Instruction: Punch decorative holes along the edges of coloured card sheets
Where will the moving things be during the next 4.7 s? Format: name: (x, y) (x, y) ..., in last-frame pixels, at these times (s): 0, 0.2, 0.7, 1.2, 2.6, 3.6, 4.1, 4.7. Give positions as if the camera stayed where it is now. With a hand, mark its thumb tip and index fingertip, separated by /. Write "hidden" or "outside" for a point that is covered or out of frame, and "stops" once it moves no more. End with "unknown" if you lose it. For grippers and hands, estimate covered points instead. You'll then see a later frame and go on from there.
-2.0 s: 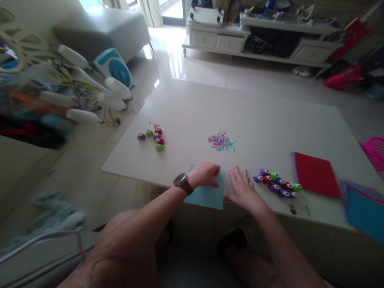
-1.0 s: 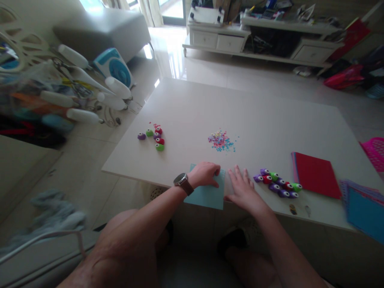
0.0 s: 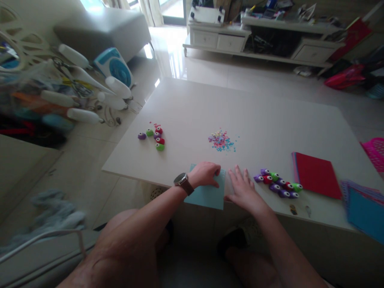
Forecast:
light blue card sheet: (205, 190) (206, 189) (205, 187) (200, 176) (200, 176) (199, 179) (202, 180) (202, 181)
green craft punch: (160, 147) (160, 147) (160, 147) (160, 147) hidden (226, 174) stops
left hand: (218, 187)/(216, 176) (218, 187)/(216, 176) (215, 183)/(214, 174) (190, 150)/(181, 142) (226, 170)/(224, 157) (205, 170)/(209, 161) (211, 164)/(215, 163) (212, 166)/(216, 164)

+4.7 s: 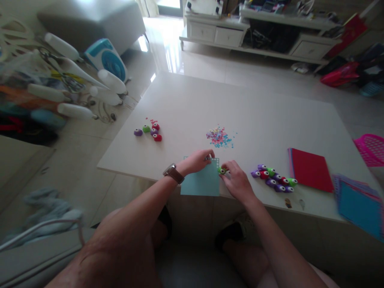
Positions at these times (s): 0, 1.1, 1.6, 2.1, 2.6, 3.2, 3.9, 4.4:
left hand: (210, 162)/(214, 160) (210, 173)/(209, 169) (215, 177)/(209, 170) (210, 175)/(210, 170) (203, 172)/(210, 170) (214, 171)/(210, 170) (219, 173)/(211, 167) (214, 166)/(209, 168)
right hand: (223, 174)/(221, 171) (218, 172)/(218, 173) (216, 172)/(217, 172) (216, 172)/(218, 172) (217, 172)/(218, 172) (216, 172)/(217, 172) (214, 172)/(217, 170) (225, 169)/(225, 165)

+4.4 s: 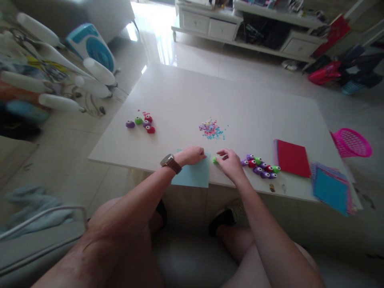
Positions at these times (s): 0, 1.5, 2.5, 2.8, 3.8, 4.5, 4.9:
light blue card sheet: (191, 170) (192, 169) (193, 165) (191, 157) stops
green craft punch: (215, 161) (222, 162) (252, 150) stops
red craft punch: (151, 130) (151, 130) (151, 130) (151, 130) (184, 132) (163, 130) (163, 130)
left hand: (206, 156)/(201, 159) (199, 163)/(201, 160) (200, 162)/(200, 158) (185, 137)/(183, 131) (183, 135)/(186, 129) (163, 129)/(161, 123) (156, 131)/(156, 125)
right hand: (217, 159)/(216, 155) (225, 163)/(220, 161) (232, 159)/(239, 153) (226, 159)/(228, 153) (206, 174)/(200, 166) (209, 173)/(203, 167) (213, 166)/(209, 163)

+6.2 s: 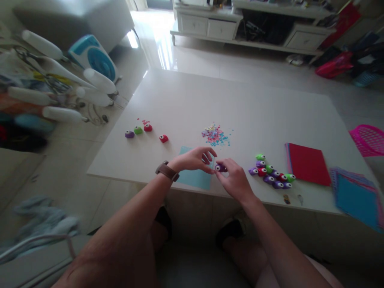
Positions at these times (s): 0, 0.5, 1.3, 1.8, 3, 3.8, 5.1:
light blue card sheet: (195, 171) (191, 175) (194, 177) (194, 177) (195, 180) stops
purple craft punch: (220, 168) (221, 171) (216, 170) (216, 171) (214, 174) (210, 174) (223, 166)
left hand: (213, 172)/(216, 160) (200, 169)/(205, 156) (203, 163)/(208, 159) (204, 163)/(209, 158) (207, 173)/(206, 167) (207, 176)/(206, 169) (204, 172)/(206, 168)
right hand: (216, 170)/(213, 166) (222, 174)/(215, 168) (219, 173)/(215, 169) (218, 172)/(215, 168) (216, 176)/(215, 173) (213, 171)/(214, 171) (220, 166)/(224, 164)

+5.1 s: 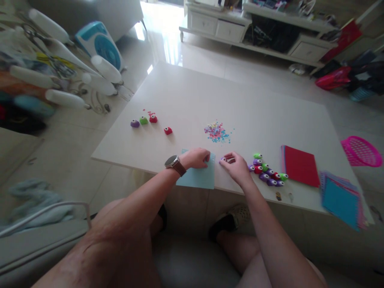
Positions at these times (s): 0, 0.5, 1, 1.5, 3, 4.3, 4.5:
purple craft punch: (224, 160) (240, 158) (244, 160) stops
red craft punch: (168, 130) (168, 130) (168, 130) (168, 130) (209, 151) (223, 161) (222, 160)
left hand: (205, 166)/(207, 162) (204, 166)/(206, 163) (204, 166)/(206, 163) (206, 162)/(209, 160) (209, 153)/(214, 142) (204, 160)/(206, 156) (206, 157)/(207, 156)
right hand: (221, 161)/(224, 159) (240, 161)/(238, 159) (225, 162)/(223, 157) (225, 163)/(221, 162) (219, 165)/(215, 155) (223, 165)/(219, 162) (224, 165)/(220, 163)

